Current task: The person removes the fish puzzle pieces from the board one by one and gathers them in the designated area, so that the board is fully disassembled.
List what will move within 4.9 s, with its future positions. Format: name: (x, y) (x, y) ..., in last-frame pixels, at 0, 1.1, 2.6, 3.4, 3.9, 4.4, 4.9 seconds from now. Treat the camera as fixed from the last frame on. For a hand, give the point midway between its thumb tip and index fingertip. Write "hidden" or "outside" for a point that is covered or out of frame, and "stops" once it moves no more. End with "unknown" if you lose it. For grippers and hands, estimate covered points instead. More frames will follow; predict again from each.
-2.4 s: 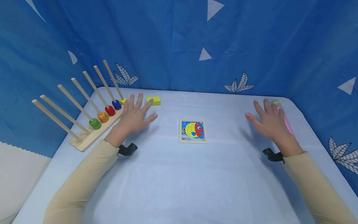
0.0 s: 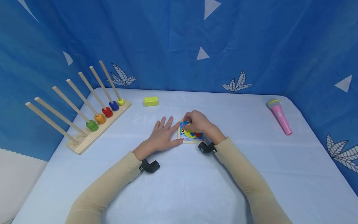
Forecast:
blue corner puzzle piece: (184, 125) (185, 124) (214, 119) (212, 121) stops
right hand: (183, 126) (182, 124) (213, 118) (212, 120) (213, 119) (213, 117) (200, 113)

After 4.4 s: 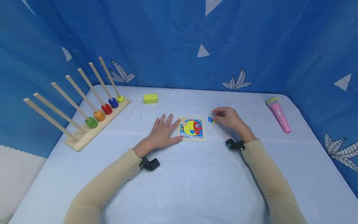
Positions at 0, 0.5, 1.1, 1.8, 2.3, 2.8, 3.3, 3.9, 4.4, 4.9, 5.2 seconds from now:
yellow and blue fish-back puzzle piece: (191, 123) (191, 123) (191, 123) (190, 122) (190, 122) (190, 122) (191, 121) (191, 122) (191, 120) (206, 114) (219, 118)
right hand: (213, 115) (200, 111) (190, 117) (188, 123) (188, 123) (189, 123) (189, 122) (191, 121) (193, 120) (209, 112) (222, 115)

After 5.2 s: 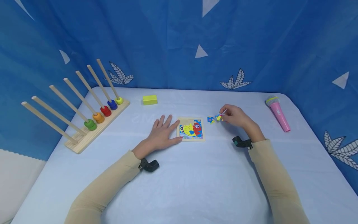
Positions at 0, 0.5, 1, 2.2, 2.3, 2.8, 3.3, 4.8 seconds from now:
right hand: (221, 115) (221, 117) (221, 118) (220, 119) (220, 119) (221, 118) (222, 117) (198, 117)

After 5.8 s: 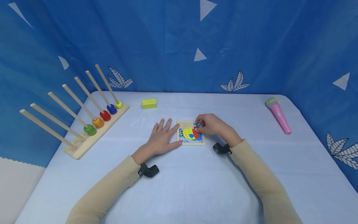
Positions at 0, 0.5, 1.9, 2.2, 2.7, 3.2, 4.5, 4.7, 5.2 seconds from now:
red and blue fish-eye puzzle piece: (197, 125) (197, 126) (197, 124) (211, 117) (234, 119) (231, 121) (229, 122) stops
right hand: (196, 128) (196, 127) (197, 122) (211, 115) (234, 116) (233, 119) (230, 120) stops

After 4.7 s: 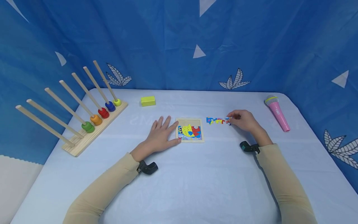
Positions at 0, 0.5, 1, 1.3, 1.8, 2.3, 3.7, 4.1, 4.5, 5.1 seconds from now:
right hand: (229, 119) (228, 119) (228, 119) (228, 119) (228, 118) (221, 112) (180, 130) stops

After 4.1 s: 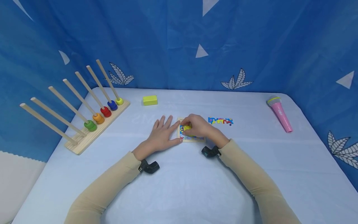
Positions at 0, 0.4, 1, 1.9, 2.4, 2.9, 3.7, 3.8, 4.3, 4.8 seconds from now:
striped fish-tail puzzle piece: (183, 129) (183, 129) (183, 128) (207, 120) (213, 127) (212, 128) stops
right hand: (181, 130) (181, 131) (181, 131) (205, 120) (213, 125) (213, 127) (214, 128) (214, 128) (214, 127) (204, 124)

